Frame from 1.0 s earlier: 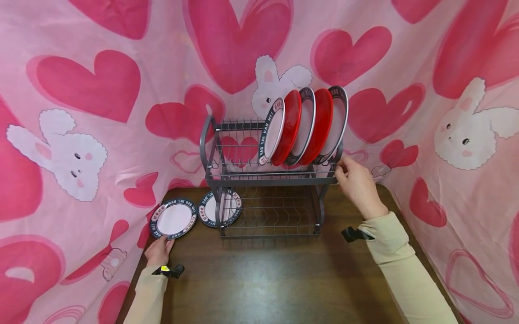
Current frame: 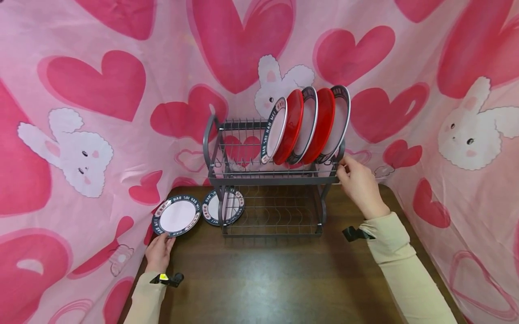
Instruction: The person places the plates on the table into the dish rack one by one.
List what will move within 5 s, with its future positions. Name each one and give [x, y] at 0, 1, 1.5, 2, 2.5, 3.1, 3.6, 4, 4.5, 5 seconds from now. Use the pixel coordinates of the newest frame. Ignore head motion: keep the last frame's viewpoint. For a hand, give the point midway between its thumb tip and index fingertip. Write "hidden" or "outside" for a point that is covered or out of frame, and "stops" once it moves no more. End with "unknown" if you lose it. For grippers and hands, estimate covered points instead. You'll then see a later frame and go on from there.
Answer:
white plate with dark blue lettered rim: [177, 216] [183, 210] [184, 209] [181, 209] [180, 208] [177, 208] [173, 209] [169, 208] [163, 206] [168, 204]
left hand: [165, 233] [167, 226] [165, 225] [159, 224] [155, 222] [148, 222] [140, 221] [134, 222] [125, 219] [126, 216]

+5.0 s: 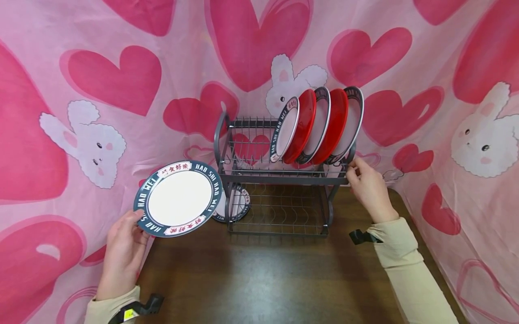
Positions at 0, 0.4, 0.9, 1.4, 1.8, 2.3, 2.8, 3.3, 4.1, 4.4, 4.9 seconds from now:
white plate with dark blue lettered rim: [178, 199] [187, 196] [198, 195] [206, 194] [214, 193] [226, 192] [235, 191] [239, 190] [245, 184] [247, 181] [251, 178]
left hand: [138, 209] [147, 205] [158, 201] [166, 199] [174, 196] [187, 194] [196, 192] [201, 191] [208, 191] [211, 192] [214, 192]
right hand: [352, 169] [352, 169] [354, 168] [363, 161] [329, 170] [302, 174] [288, 174] [280, 173] [280, 164] [282, 159] [285, 154]

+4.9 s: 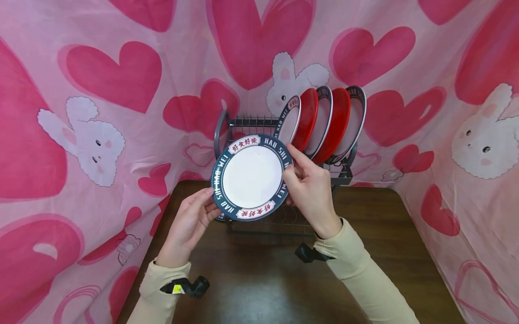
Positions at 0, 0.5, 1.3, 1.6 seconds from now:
white plate with dark blue lettered rim: [252, 177] [264, 166] [277, 140] [278, 129]
left hand: [214, 191] [211, 183] [215, 169] [217, 167]
right hand: [287, 154] [300, 145] [306, 121] [302, 111]

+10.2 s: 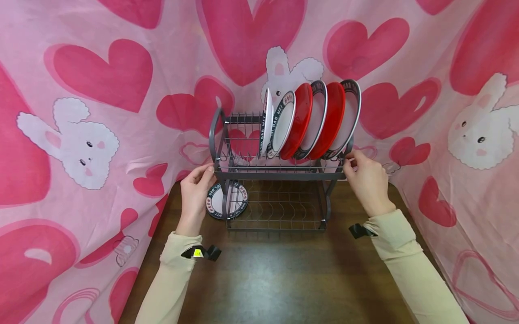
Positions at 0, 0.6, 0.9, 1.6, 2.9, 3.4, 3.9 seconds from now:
left hand: [210, 166] [197, 180] [195, 186] [194, 197] [205, 210] stops

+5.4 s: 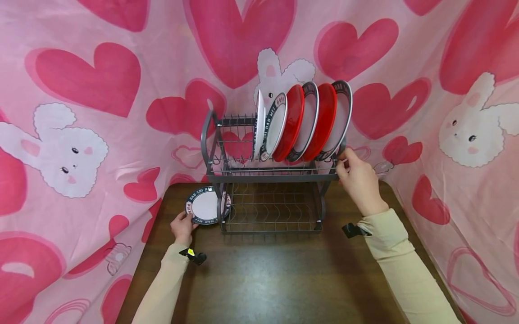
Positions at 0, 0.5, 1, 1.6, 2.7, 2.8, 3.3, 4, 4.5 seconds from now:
white plate with dark blue lettered rim: [208, 205] [206, 203] [201, 206] [191, 206] [184, 208] [183, 209] [181, 211] [178, 215] [175, 217]
left hand: [187, 213] [183, 211] [179, 213] [167, 216] [158, 218] [156, 218] [152, 219] [145, 220] [141, 220]

